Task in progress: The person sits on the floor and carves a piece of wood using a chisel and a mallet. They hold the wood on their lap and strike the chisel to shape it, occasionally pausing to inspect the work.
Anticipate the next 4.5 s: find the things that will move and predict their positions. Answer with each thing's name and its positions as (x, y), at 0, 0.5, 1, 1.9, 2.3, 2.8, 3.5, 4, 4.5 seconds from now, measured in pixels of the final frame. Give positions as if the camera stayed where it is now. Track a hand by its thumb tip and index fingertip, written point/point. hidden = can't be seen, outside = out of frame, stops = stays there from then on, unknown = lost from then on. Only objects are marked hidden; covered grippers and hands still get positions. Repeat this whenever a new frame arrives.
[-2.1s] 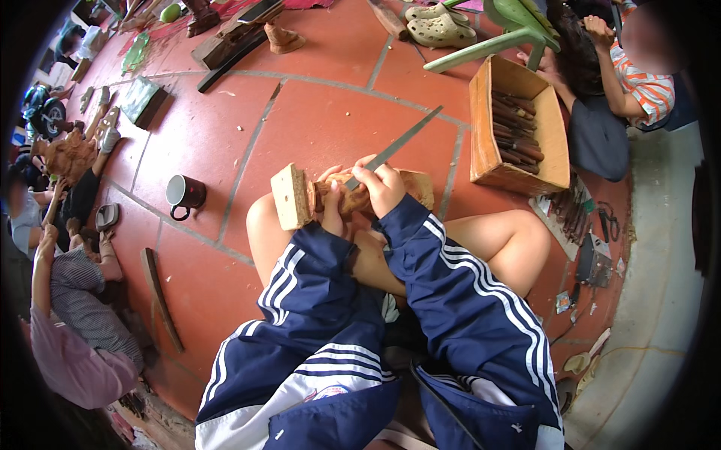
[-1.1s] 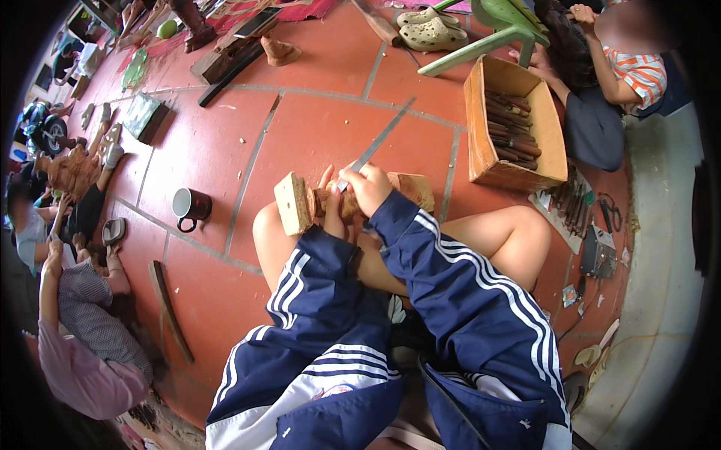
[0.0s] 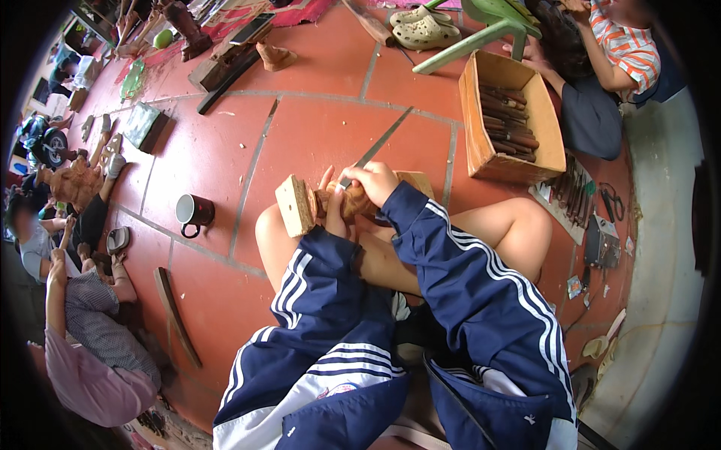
carved wooden figurine with block base: (354, 199) (368, 196) (365, 193) (360, 196) (366, 195) (362, 198) (372, 197) (354, 194) (351, 202)
flat steel chisel: (377, 146) (527, 143) (581, 410) (550, 335) (611, 283) (665, 207) (528, 173) (417, 162) (406, 157)
left hand: (337, 189)/(332, 170) (330, 186)/(329, 168) (324, 183)/(325, 166) (324, 185)/(325, 167) (323, 184)/(324, 168) (330, 192)/(328, 177) (348, 190)/(344, 175) stops
right hand: (345, 171)/(347, 183) (499, 152)/(480, 145) (595, 420)/(579, 420) (599, 292)/(599, 272) (650, 249)/(655, 240) (673, 188)/(646, 147) (621, 229)/(619, 216) (379, 168)/(379, 173) (369, 172)/(365, 178)

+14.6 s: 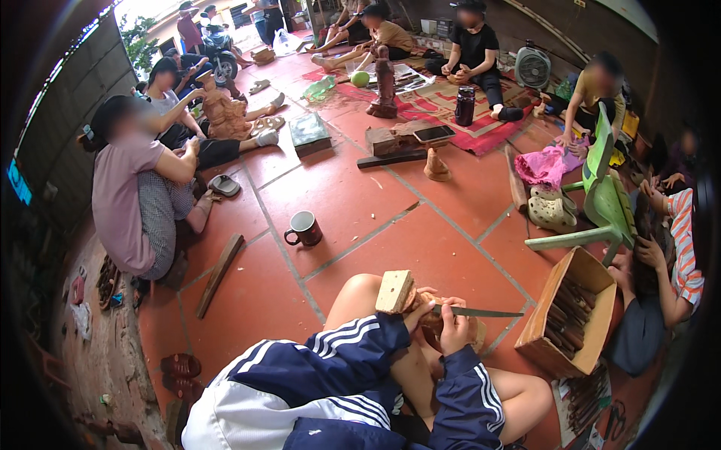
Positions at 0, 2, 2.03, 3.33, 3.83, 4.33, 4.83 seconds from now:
flat steel chisel: (479, 313) (483, 310) (483, 309) (491, 311) (480, 310) (484, 305) (494, 308)
right hand: (447, 308)/(443, 311) (451, 306)/(449, 314) (450, 306)/(448, 314) (461, 306)/(457, 311) (448, 308)/(446, 307) (451, 302)/(448, 303) (465, 302)/(463, 305)

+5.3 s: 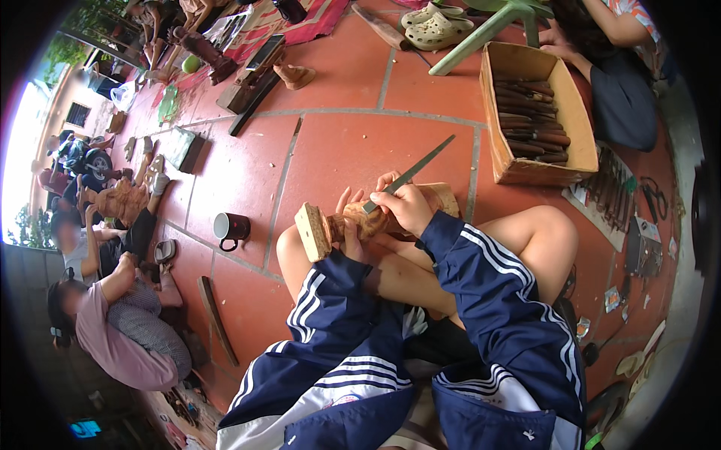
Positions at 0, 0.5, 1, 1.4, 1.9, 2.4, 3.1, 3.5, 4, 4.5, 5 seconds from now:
carved wooden figurine with block base: (372, 217) (377, 215) (376, 218) (379, 221) (383, 224) (384, 227) (385, 230) (383, 230) (385, 231) (376, 226) (370, 219)
flat steel chisel: (410, 172) (431, 168) (418, 168) (432, 165) (439, 174) (442, 174) (422, 163) (422, 164) (426, 161) (439, 162) (443, 171)
left hand: (344, 219)/(349, 190) (343, 217)/(351, 189) (344, 222)/(351, 192) (360, 232)/(350, 192) (376, 234)/(356, 189) (378, 243)/(362, 196) (380, 248)/(361, 197) (378, 249)/(363, 199) (378, 250)/(364, 199) (377, 233)/(361, 191) (375, 217)/(365, 192)
right hand: (375, 196)/(380, 192) (396, 185)/(394, 191) (384, 181)/(385, 185) (400, 184)/(402, 191) (402, 188)/(404, 194) (406, 193)/(410, 202) (400, 196)/(400, 195) (399, 196)/(399, 197) (405, 195)/(419, 203) (408, 181)/(409, 183) (413, 180)/(411, 180)

